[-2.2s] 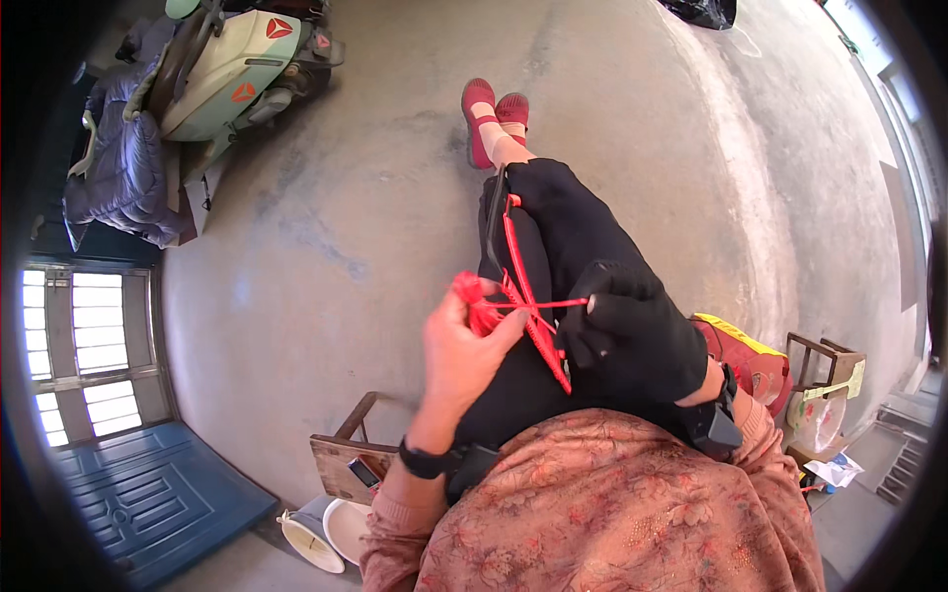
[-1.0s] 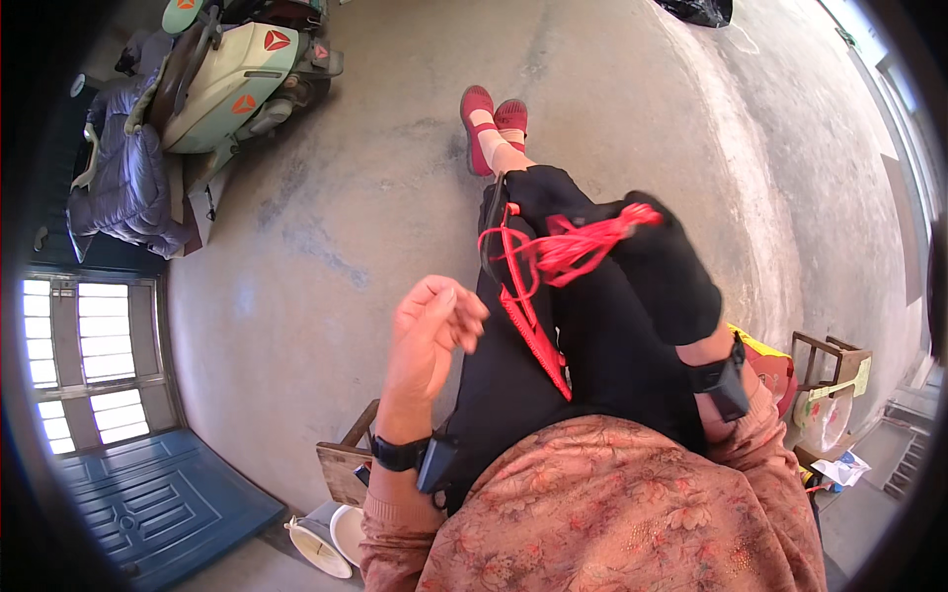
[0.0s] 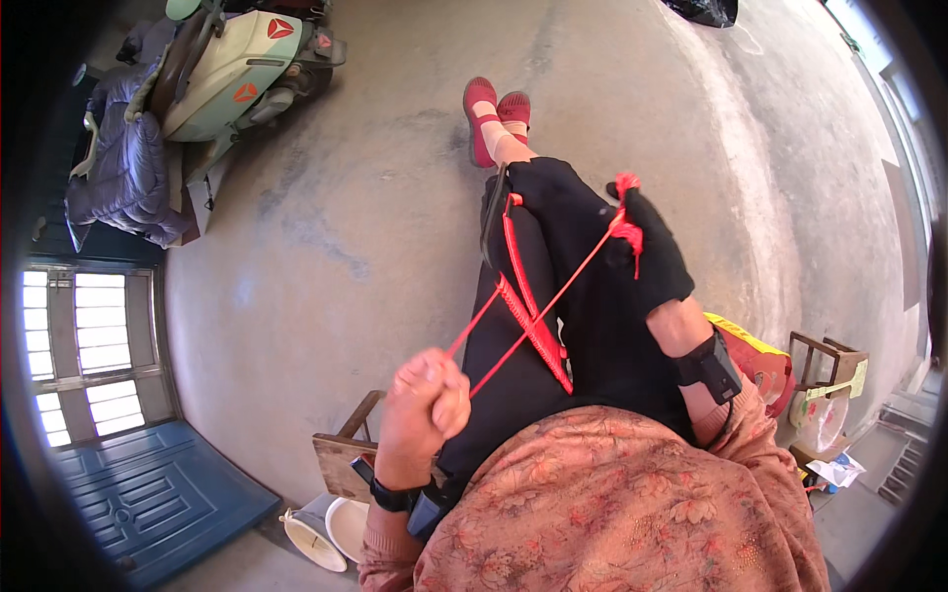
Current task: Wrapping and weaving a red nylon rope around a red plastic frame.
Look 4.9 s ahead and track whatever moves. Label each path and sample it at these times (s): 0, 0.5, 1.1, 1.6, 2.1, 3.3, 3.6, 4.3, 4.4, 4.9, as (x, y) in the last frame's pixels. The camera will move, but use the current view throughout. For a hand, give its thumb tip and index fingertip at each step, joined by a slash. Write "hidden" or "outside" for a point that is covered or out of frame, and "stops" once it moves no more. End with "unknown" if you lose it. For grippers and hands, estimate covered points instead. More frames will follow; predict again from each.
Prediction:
red nylon rope bundle: (627, 225) (515, 270) (416, 275) (388, 330) (501, 310) (583, 300) (564, 316) (489, 275) (481, 281) (366, 347)
left hand: (427, 367)/(454, 372) (506, 283)/(514, 264) (385, 287)/(396, 274) (371, 292)/(380, 283) (519, 299)/(501, 287) (402, 330)/(445, 316) (436, 397)/(457, 398) (498, 281)/(504, 263) (473, 275)/(485, 266) (358, 316)/(364, 304)
right hand: (625, 228)/(610, 207) (540, 282)/(528, 252) (522, 264)/(513, 207) (582, 289)/(575, 296) (605, 394)/(594, 392) (563, 257)/(555, 263) (540, 267)/(534, 275) (519, 258)/(516, 249) (527, 251)/(523, 235) (552, 290)/(550, 297)

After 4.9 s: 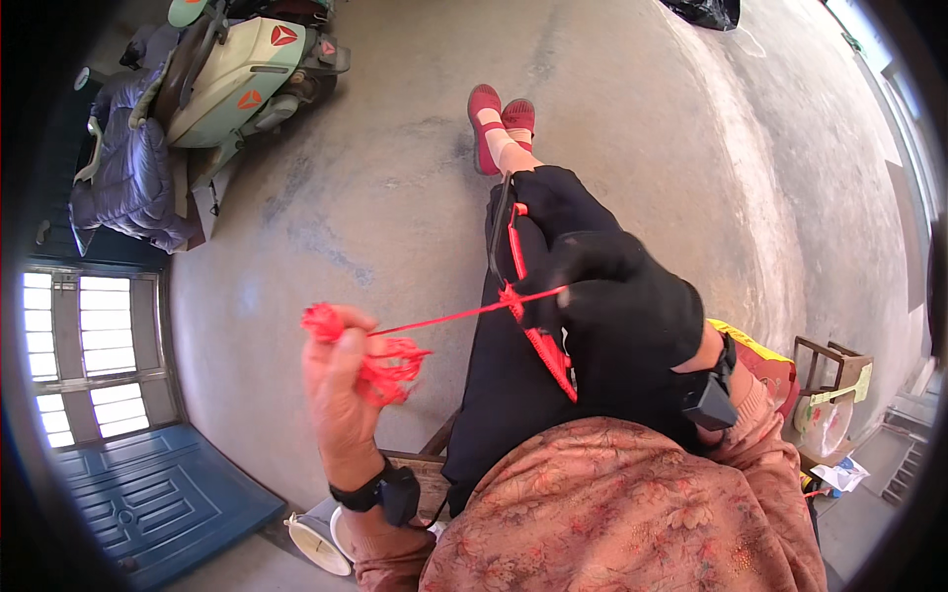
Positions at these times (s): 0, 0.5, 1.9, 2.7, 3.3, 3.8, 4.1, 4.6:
red nylon rope bundle: (370, 360) (484, 304) (524, 315) (536, 340) (534, 373) (550, 348) (558, 352) (696, 244)
left hand: (362, 328)/(368, 316) (509, 305)/(485, 282) (441, 362)/(453, 358) (490, 300)/(501, 290) (485, 330)/(496, 326) (516, 328)/(521, 317) (503, 333)/(510, 326) (507, 399)/(522, 413)
right hand: (556, 303)/(553, 309) (586, 325)/(582, 319) (505, 333)/(518, 297) (522, 363)/(527, 330) (537, 381)/(525, 353) (545, 359)/(538, 329) (549, 359)/(550, 329) (716, 200)/(706, 195)

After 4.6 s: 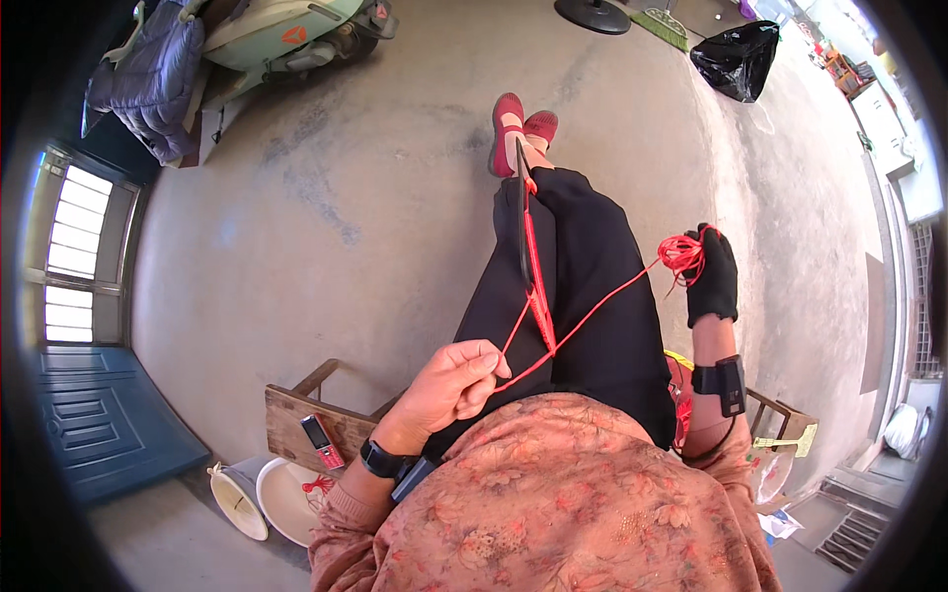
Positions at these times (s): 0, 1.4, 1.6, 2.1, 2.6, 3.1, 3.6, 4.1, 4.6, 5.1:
red nylon rope bundle: (681, 255) (397, 316) (495, 312) (432, 249) (604, 310) (567, 320) (584, 298) (492, 277) (393, 322) (502, 299)
left hand: (492, 356)/(503, 373) (375, 283)/(382, 281) (517, 305)/(507, 296) (449, 261)/(445, 243) (497, 292)/(507, 294) (417, 339)/(449, 338) (435, 357)/(467, 339) (470, 270)/(485, 267) (389, 304)/(397, 299) (523, 303)/(504, 305)
right hand: (701, 230)/(692, 226) (579, 354)/(560, 370) (605, 345)/(572, 367) (594, 253)/(596, 239) (625, 292)/(602, 278) (557, 284)/(554, 287) (573, 266)/(570, 270) (554, 260)/(560, 235) (558, 346)/(553, 343) (614, 381)/(610, 387)

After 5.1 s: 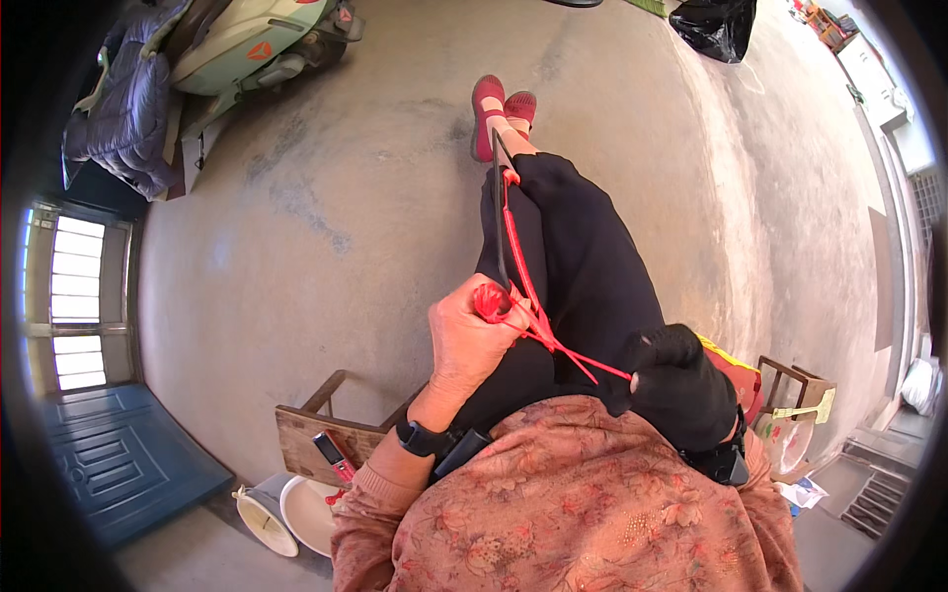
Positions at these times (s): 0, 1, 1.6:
red nylon rope bundle: (493, 303) (649, 407) (713, 241)
left hand: (519, 302)/(499, 306) (425, 291)/(483, 284) (462, 367)/(474, 379)
right hand: (619, 383)/(615, 390) (624, 377)/(604, 364) (707, 219)/(701, 207)

